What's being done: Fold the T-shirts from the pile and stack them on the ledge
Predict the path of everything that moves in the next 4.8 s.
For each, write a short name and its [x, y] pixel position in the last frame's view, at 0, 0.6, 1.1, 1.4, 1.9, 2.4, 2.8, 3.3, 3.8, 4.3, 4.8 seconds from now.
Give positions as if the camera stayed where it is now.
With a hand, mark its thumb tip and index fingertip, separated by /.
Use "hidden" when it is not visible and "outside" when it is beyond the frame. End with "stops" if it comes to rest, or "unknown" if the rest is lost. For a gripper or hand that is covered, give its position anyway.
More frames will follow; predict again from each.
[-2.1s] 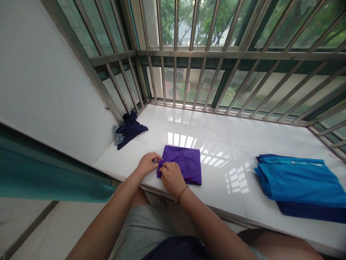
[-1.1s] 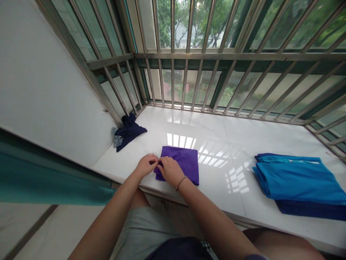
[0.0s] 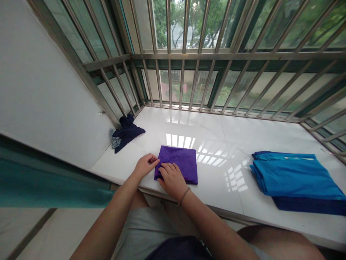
purple T-shirt: [177, 164] [182, 164] [180, 166] [181, 167] [181, 167] [182, 167] [182, 167] [182, 168] [182, 168] [196, 187] [255, 172]
left hand: [159, 160]/[156, 162] [165, 165]/[162, 166] [152, 169]/[152, 174] [160, 161]/[157, 164] [158, 165]/[155, 164] [156, 167]/[155, 166] [156, 168]/[156, 167] [156, 171]/[159, 166] [163, 173]/[166, 167] [160, 195]/[176, 190] [210, 177]/[224, 173]
right hand: [159, 178]/[158, 170] [169, 188]/[167, 174] [183, 184]/[181, 173] [186, 185]/[184, 175] [187, 183]/[184, 178] [190, 180]/[188, 180] [190, 181]/[188, 179] [192, 181]/[191, 183] [195, 177]/[196, 180] [214, 191]/[218, 197] [277, 160]/[277, 167]

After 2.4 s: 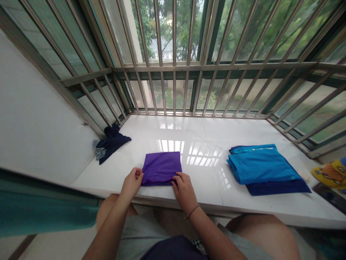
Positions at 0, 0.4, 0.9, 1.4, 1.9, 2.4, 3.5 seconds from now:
purple T-shirt: [162, 168] [162, 168] [162, 169] [163, 169] [174, 185] [221, 163] [261, 163]
left hand: [142, 173]/[142, 172] [142, 174]/[142, 173] [142, 176]/[145, 171] [149, 178]/[153, 171] [148, 200]/[162, 193] [190, 174]/[201, 169] [163, 168]/[164, 163]
right hand: [175, 181]/[173, 181] [175, 181]/[173, 180] [176, 181]/[176, 184] [180, 178]/[181, 180] [196, 187]/[200, 193] [239, 152]/[241, 158] [259, 151]/[266, 149]

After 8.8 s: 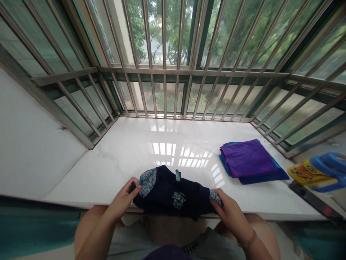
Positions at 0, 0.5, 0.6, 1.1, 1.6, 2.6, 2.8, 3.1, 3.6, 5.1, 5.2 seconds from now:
navy T-shirt with patterned shoulders: [173, 195] [167, 198] [169, 185] [178, 176] [174, 181] stops
left hand: [142, 185]/[138, 189] [113, 164]/[110, 166] [130, 142]/[127, 144] [158, 196]/[161, 183] [145, 181]/[148, 178] [143, 162]/[140, 160] [147, 165]/[143, 160] [139, 168]/[141, 166] [149, 163]/[148, 158] [148, 151]/[143, 148] [150, 152]/[146, 150]
right hand: [212, 199]/[209, 197] [224, 175]/[222, 171] [211, 149]/[213, 146] [189, 189]/[189, 176] [189, 196]/[188, 181] [189, 195]/[188, 181] [189, 195]/[188, 181] [189, 195]/[188, 181] [189, 194]/[187, 182] [182, 157]/[185, 148] [182, 158]/[185, 148]

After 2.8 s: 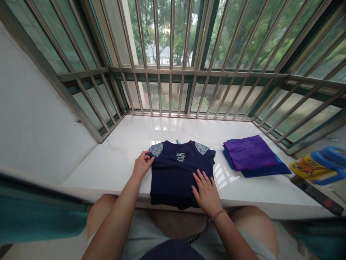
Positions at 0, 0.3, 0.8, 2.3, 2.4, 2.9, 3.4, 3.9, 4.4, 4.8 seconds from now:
left hand: [154, 157]/[150, 153] [146, 161]/[148, 159] [155, 156]/[154, 151] [154, 146]/[149, 143] [156, 146]/[152, 145] [172, 163]/[171, 160] [176, 153]/[174, 152] [171, 161]/[169, 152] [176, 156]/[179, 150] [165, 144]/[165, 140]
right hand: [194, 186]/[192, 173] [194, 186]/[192, 174] [194, 185]/[192, 175] [186, 152]/[189, 144] stops

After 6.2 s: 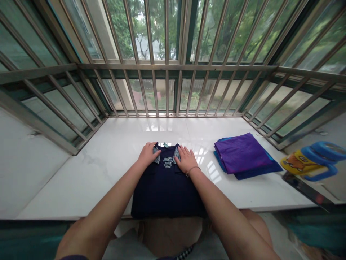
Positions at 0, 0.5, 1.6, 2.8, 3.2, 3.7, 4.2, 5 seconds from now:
navy T-shirt with patterned shoulders: [168, 184] [168, 185] [169, 178] [169, 186] [169, 187] [169, 179] [171, 191] [171, 192]
left hand: [159, 151]/[157, 144] [155, 165]/[155, 168] [157, 139]/[154, 138] [147, 183]/[150, 181] [150, 167]/[150, 160] [147, 145]/[147, 144] [136, 208]/[145, 201] [132, 210]/[143, 202]
right hand: [175, 156]/[178, 146] [175, 156]/[178, 146] [179, 139]/[179, 138] [190, 183]/[192, 183] [187, 163]/[185, 157] [190, 144]/[188, 143] [203, 204]/[193, 199] [209, 207]/[198, 199]

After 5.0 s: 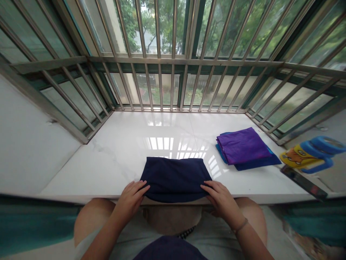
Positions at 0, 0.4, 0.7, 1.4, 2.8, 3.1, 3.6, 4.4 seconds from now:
navy T-shirt with patterned shoulders: [176, 179] [185, 177] [187, 176] [187, 177] [165, 178] [168, 180] stops
left hand: [140, 193]/[150, 187] [161, 198]/[161, 186] [172, 175]/[172, 163] [170, 175]/[169, 162] [153, 165]/[158, 162] [156, 166]/[158, 164] stops
right hand: [210, 193]/[201, 186] [221, 182]/[211, 176] [205, 154]/[207, 151] [208, 171]/[217, 174] [170, 189]/[171, 191] [178, 210]/[183, 216] [190, 204]/[189, 211] [189, 204]/[188, 212]

